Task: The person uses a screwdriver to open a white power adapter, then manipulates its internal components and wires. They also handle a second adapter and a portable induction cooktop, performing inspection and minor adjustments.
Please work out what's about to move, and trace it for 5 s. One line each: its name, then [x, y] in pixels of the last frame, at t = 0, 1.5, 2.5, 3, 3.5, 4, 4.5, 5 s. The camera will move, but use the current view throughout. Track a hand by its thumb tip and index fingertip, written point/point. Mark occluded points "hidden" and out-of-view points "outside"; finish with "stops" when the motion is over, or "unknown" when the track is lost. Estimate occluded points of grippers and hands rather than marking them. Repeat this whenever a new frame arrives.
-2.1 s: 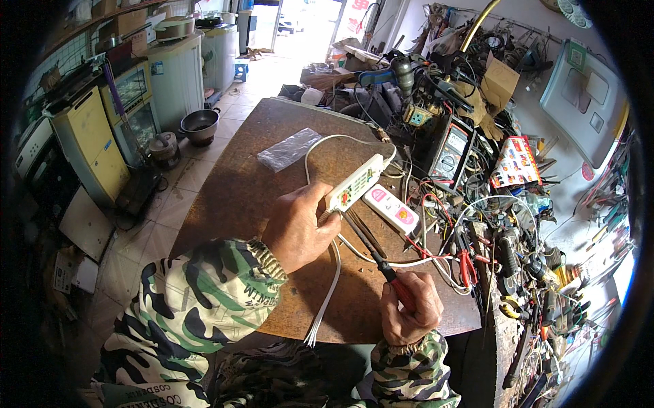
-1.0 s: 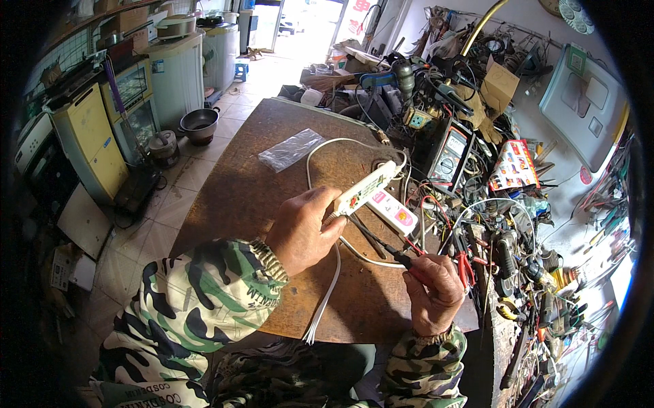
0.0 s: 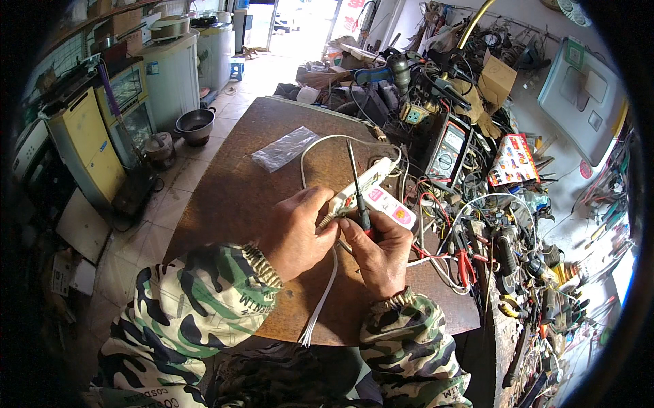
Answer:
opened white power adapter with circuit board and cord: [360, 187] [341, 180] [336, 179] [333, 175] [329, 173] [331, 155] [324, 153] [323, 146]
red and black handled screwdriver: [365, 220] [386, 242] [379, 252] [378, 248] [375, 246] [434, 247] [402, 242] [347, 220]
left hand: [336, 221]/[332, 202] [324, 206]/[318, 194] [314, 204]/[312, 193] [311, 202]/[310, 191] [307, 200]/[305, 189] [308, 175]/[311, 173] [298, 167]/[303, 166] [296, 165]/[303, 160]
right hand: [342, 221]/[345, 213] [381, 249]/[396, 237] [380, 262]/[392, 250] [384, 258]/[394, 247] [385, 254]/[390, 252] [421, 250]/[421, 242] [380, 233]/[383, 230] [339, 221]/[341, 214]

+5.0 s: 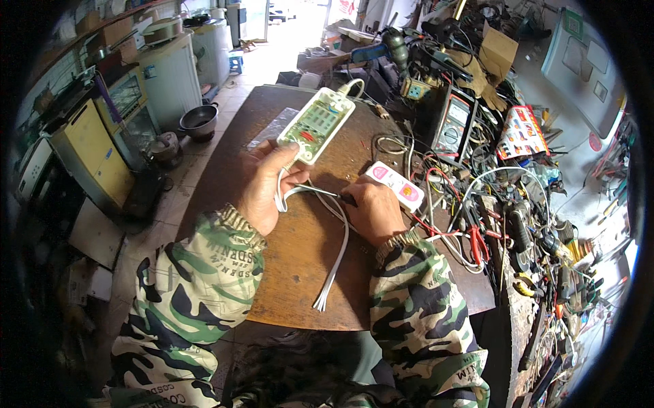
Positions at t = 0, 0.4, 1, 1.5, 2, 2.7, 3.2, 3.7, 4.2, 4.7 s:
opened white power adapter with circuit board and cord: [316, 125] [310, 124] [323, 140] [332, 146] [322, 144] [320, 154] [307, 152] [312, 166] [316, 169] [318, 170]
red and black handled screwdriver: [349, 200] [348, 200] [382, 189] [375, 195] [368, 204] [371, 200] [373, 192] [386, 174] [380, 187] [382, 189]
left hand: [290, 148]/[298, 142] [295, 153]/[302, 144] [325, 183]/[325, 162] [333, 192]/[331, 167] [331, 182]/[330, 163] [332, 185]/[330, 161] [321, 182]/[323, 170] [314, 190]/[318, 184] [313, 191]/[320, 188] [316, 191]/[321, 188]
right hand: [342, 202]/[343, 195] [346, 204]/[352, 194] [349, 183]/[347, 180] [345, 190]/[345, 188] [340, 194]/[345, 192] [342, 191]/[343, 193] [351, 196]/[360, 190] [393, 187]/[398, 168] [397, 179]/[406, 163] [397, 183]/[404, 166]

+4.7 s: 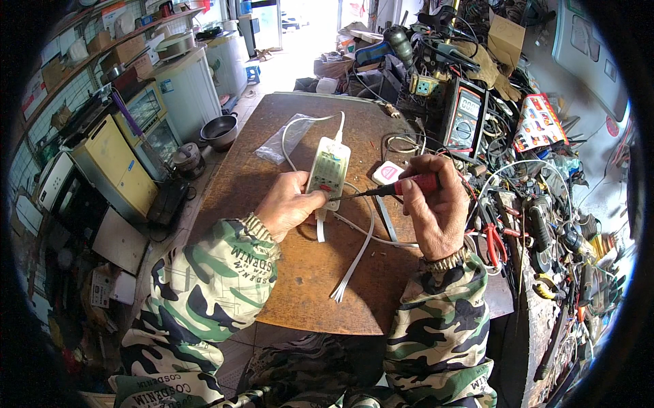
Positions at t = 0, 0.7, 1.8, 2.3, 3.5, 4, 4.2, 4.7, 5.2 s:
opened white power adapter with circuit board and cord: [329, 173] [328, 172] [335, 170] [340, 171] stops
red and black handled screwdriver: [389, 190] [367, 193] [375, 193] [383, 197] [374, 201] [378, 198] [373, 201] [378, 203] [379, 197]
right hand: [405, 183]/[412, 166] [376, 184]/[395, 180] [386, 191]/[392, 180] [388, 200]/[397, 190] [388, 197]/[397, 192] [387, 202]/[398, 187] [383, 203]/[396, 192] [386, 200]/[403, 198] [383, 203]/[395, 194]

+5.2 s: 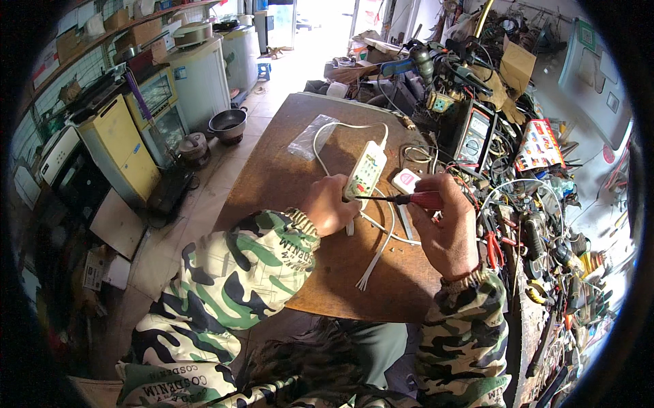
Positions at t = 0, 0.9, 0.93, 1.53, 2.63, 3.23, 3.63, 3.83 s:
red and black handled screwdriver: [406, 199] [408, 200] [402, 199] [400, 204] [405, 202] [404, 202] [406, 203] [415, 211]
right hand: [409, 204]/[420, 197] [408, 200]/[425, 201] [407, 200]/[424, 201] [408, 204]/[422, 204] [408, 202]/[423, 199] [406, 202]/[420, 200] [414, 207]/[426, 199] [420, 215]/[432, 210]

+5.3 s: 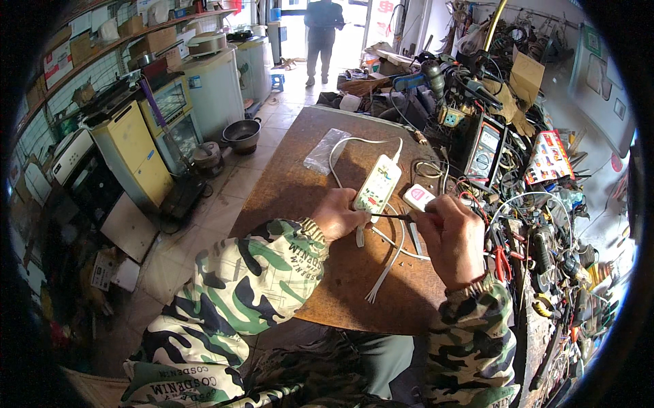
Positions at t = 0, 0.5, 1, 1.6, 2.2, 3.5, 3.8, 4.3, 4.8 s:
opened white power adapter with circuit board and cord: [378, 187] [377, 188] [380, 190] [381, 187] [380, 188] [356, 169] [396, 192] [421, 207] [419, 206]
red and black handled screwdriver: [411, 217] [411, 217] [408, 220] [409, 218] [405, 219] [458, 230] [470, 235] [463, 230] [456, 233]
left hand: [372, 217]/[371, 214] [369, 214]/[370, 212] [368, 215]/[366, 212] [372, 213]/[369, 212] [373, 215]/[367, 214] [339, 168]/[334, 172] [383, 202]/[376, 197] [408, 226]/[399, 218] [409, 226]/[400, 216]
right hand: [420, 215]/[431, 215] [418, 219]/[431, 213] [415, 223]/[426, 220] [414, 225]/[424, 216] [410, 228]/[418, 218] [460, 225]/[458, 225] [479, 226]/[475, 224] [463, 231]/[465, 232] [453, 237]/[457, 235]

